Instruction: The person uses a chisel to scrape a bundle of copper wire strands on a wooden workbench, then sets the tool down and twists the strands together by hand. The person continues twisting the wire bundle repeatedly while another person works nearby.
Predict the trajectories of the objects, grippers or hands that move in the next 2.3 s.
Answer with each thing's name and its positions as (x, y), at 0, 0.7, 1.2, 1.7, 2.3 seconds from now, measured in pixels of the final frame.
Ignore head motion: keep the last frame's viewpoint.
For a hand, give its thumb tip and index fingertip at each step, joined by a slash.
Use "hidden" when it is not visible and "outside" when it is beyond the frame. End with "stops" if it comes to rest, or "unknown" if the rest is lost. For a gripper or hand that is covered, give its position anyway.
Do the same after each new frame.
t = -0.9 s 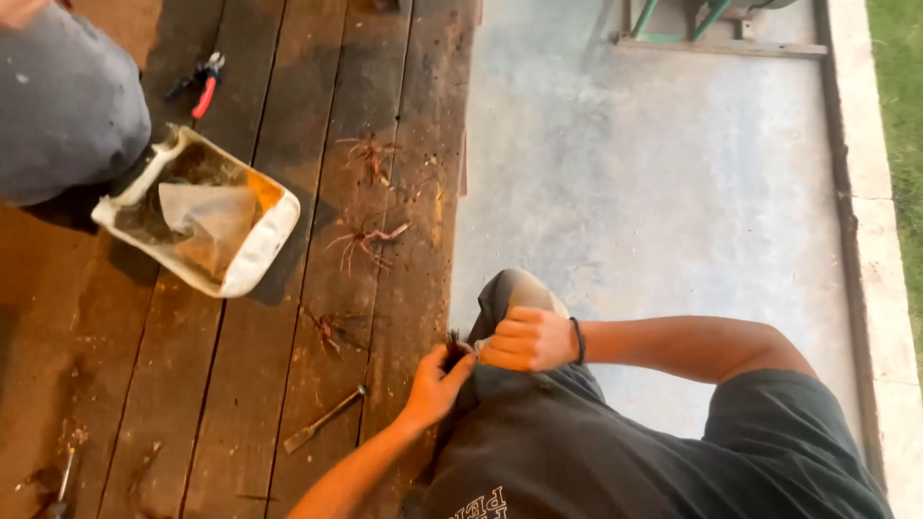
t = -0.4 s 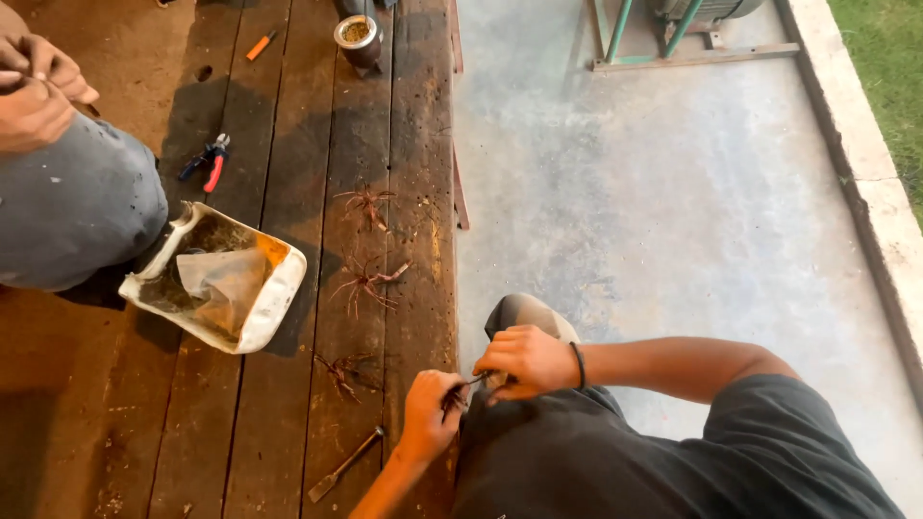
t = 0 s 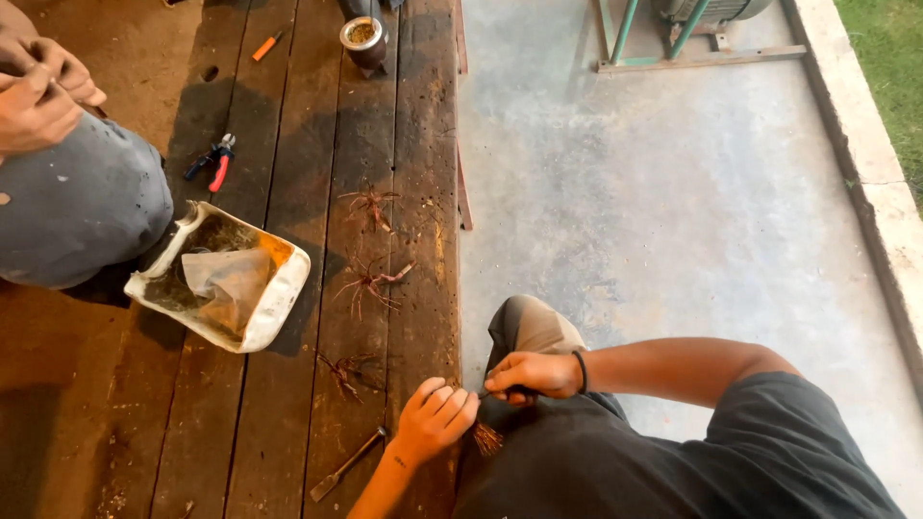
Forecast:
black-handled chisel: (503, 394) (489, 378) (486, 384) (502, 388) (500, 397)
bundle of copper wire strands: (483, 434) (450, 420) (450, 425) (449, 421) (460, 397)
left hand: (469, 403)/(474, 398) (454, 407)/(452, 398) (446, 408)/(446, 390) (451, 393)/(446, 384) (464, 377)/(462, 372)
right hand: (484, 388)/(502, 402) (484, 396)/(487, 399) (483, 389)/(482, 393) (484, 378)/(493, 393) (490, 377)/(496, 389)

